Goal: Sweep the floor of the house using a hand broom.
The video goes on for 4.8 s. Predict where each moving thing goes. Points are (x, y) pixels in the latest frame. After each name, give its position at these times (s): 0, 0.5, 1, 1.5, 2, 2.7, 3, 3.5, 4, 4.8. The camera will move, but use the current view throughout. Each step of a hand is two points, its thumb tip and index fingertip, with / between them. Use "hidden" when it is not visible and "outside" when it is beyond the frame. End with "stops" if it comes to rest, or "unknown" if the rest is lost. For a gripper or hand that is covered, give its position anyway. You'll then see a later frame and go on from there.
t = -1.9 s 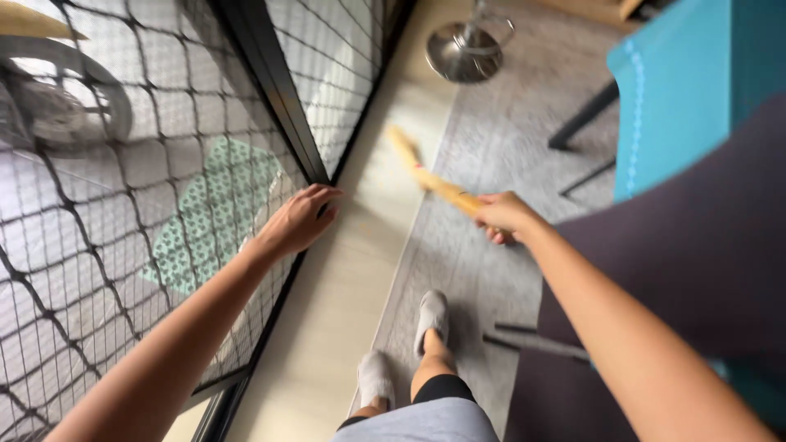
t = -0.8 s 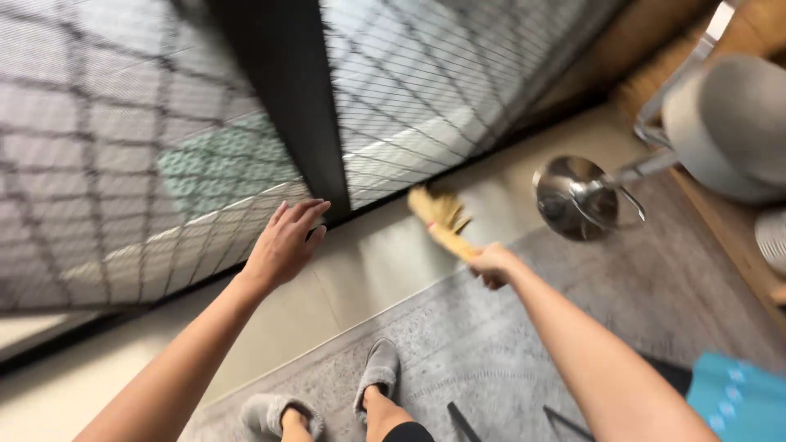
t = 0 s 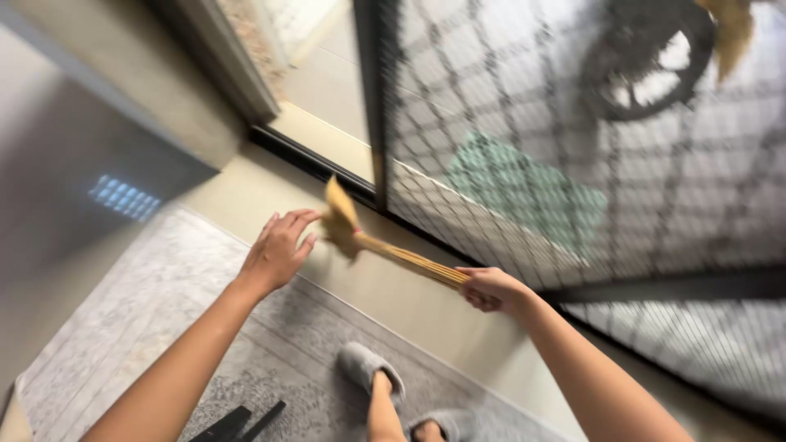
straw hand broom: (381, 248) (336, 230) (345, 180) (319, 144) (230, 134) (201, 145) (163, 139) (185, 122) (83, 144) (23, 68)
left hand: (314, 236)/(315, 214) (236, 241)/(238, 219) (211, 184)/(208, 166) (211, 156)/(203, 143) (135, 172)/(130, 160) (58, 151)/(54, 138) (54, 153)/(51, 141) (18, 134)/(12, 124) outside outside
right hand: (460, 291)/(451, 273) (386, 257)/(384, 248) (365, 204)/(369, 201) (353, 164)/(353, 160) (261, 135)/(267, 135) (240, 143)/(239, 140) (233, 120)/(221, 114) (220, 112)/(220, 110) (134, 107)/(146, 119) (69, 56)/(69, 58)

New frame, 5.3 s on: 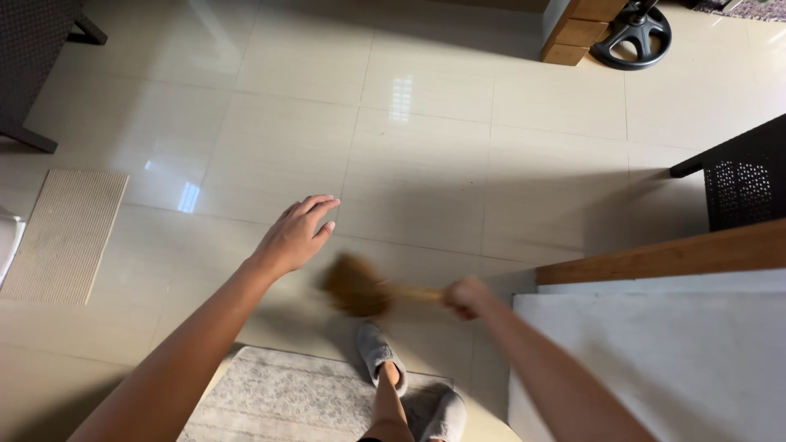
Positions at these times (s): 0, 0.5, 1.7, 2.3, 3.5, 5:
straw hand broom: (393, 291) (429, 176) (389, 54) (358, 105) (395, 66) outside
left hand: (331, 226)/(335, 201) (322, 183)/(327, 162) (345, 40)/(347, 28) (292, 12)/(298, 2) outside outside
right hand: (442, 301)/(448, 303) (435, 195)/(439, 209) (381, 99)/(382, 105) (386, 117)/(387, 118) (408, 69)/(415, 73) outside

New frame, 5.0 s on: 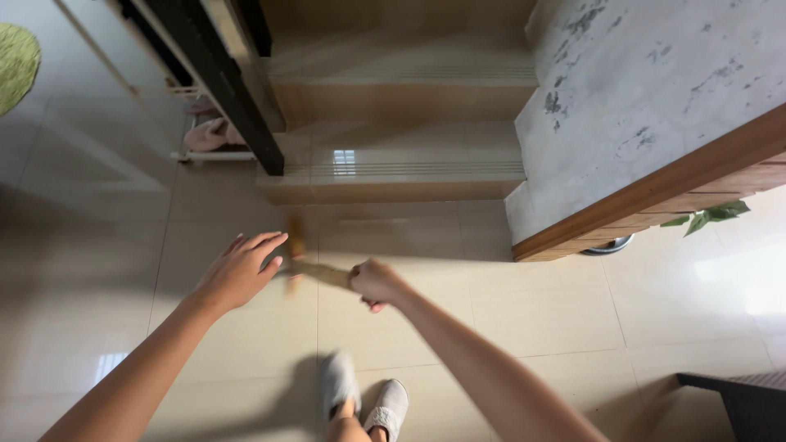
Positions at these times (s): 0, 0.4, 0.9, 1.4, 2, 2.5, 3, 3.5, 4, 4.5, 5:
straw hand broom: (313, 271) (354, 249) (448, 199) (462, 193) (435, 228) (513, 231) (468, 257) (545, 253) (526, 298) (614, 317) outside
left hand: (277, 260)/(281, 234) (292, 214)/(298, 195) (348, 160)/(359, 148) (403, 154)/(413, 147) (420, 154)/(431, 147) (475, 171)/(486, 167) (509, 172)/(522, 168) (548, 206)/(559, 202) (565, 212)/(576, 211) (612, 256)/(624, 256) (664, 360)/(678, 367)
right hand: (349, 275)/(351, 289) (390, 260)/(398, 264) (482, 222)/(478, 235) (483, 211)/(482, 224) (469, 269)/(468, 277) (525, 264)/(535, 270) (508, 289)/(516, 302) (569, 301)/(572, 299) (562, 331)/(567, 334) (653, 416)/(669, 412) outside

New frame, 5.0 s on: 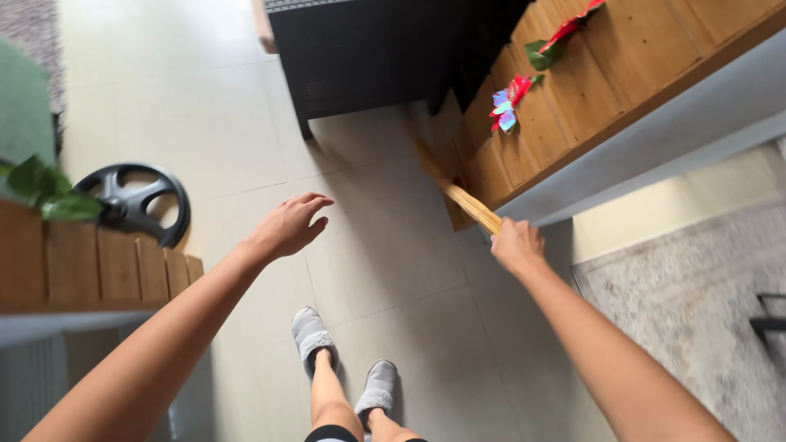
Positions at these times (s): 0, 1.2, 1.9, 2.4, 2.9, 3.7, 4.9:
straw hand broom: (454, 193) (473, 173) (468, 126) (361, 143) (406, 156) (377, 175) (347, 216)
left hand: (326, 223)/(330, 204) (342, 118)/(345, 108) (353, 119)/(350, 109) (304, 145)/(301, 134) (255, 156)/(248, 128) (214, 160)/(210, 135) (219, 165)/(217, 144)
right hand: (491, 239)/(502, 232) (494, 195)/(504, 192) (478, 140)/(487, 140) (412, 148)/(414, 139) (430, 173)/(438, 171) (421, 198)/(424, 204) (387, 187)/(397, 196)

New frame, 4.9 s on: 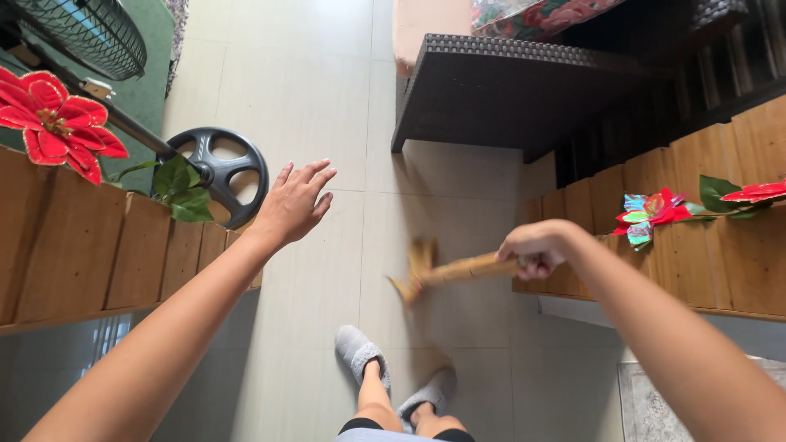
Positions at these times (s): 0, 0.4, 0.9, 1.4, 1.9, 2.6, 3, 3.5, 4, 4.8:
straw hand broom: (445, 273) (449, 313) (474, 319) outside (384, 395) (291, 410) (350, 384) (364, 355) (379, 329) (358, 278)
left hand: (330, 194)/(331, 167) (327, 227)/(328, 198) (354, 305)/(356, 273) (376, 415)/(379, 376) (336, 420)/(330, 379) (337, 376)/(341, 376) (363, 386)/(367, 393) (374, 399)/(373, 400) (380, 352)/(382, 353) (374, 312)/(369, 315)
right hand: (499, 255)/(508, 268) (483, 311)/(489, 320) (558, 376)/(572, 385) outside (428, 421)/outside outside/(363, 433) (429, 350)/(404, 316) (489, 271)/(465, 242) (511, 260)/(486, 230) (464, 190)/(444, 174)

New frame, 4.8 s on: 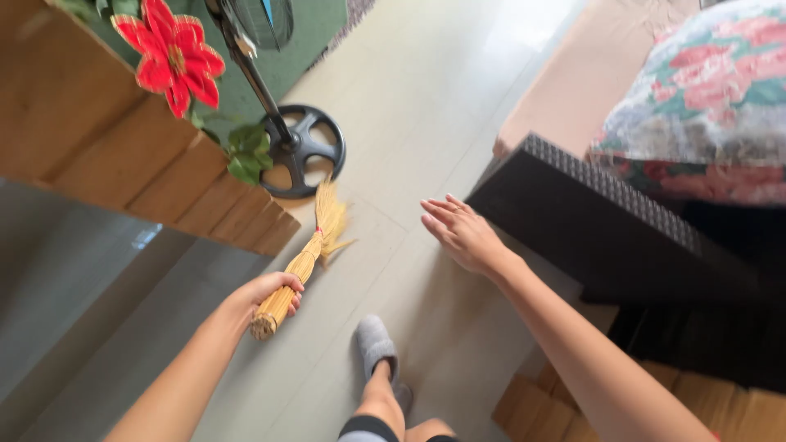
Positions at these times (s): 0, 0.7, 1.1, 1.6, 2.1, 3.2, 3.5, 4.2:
straw hand broom: (309, 253) (379, 229) (412, 229) (360, 242) (389, 251) (369, 276) (401, 242) (450, 156)
left hand: (301, 289)/(296, 289) (391, 252)/(405, 262) (363, 239)/(381, 242) (329, 258)/(334, 259) (337, 244)/(342, 246) (331, 230)/(337, 233) (337, 231)/(341, 233) (389, 173)/(390, 181)
right hand: (426, 223)/(424, 205) (371, 253)/(383, 270) (412, 247)/(414, 254) (395, 238)/(394, 244) (436, 287)/(425, 269) (419, 281)/(403, 270) (442, 252)/(434, 246) (504, 201)/(493, 178)

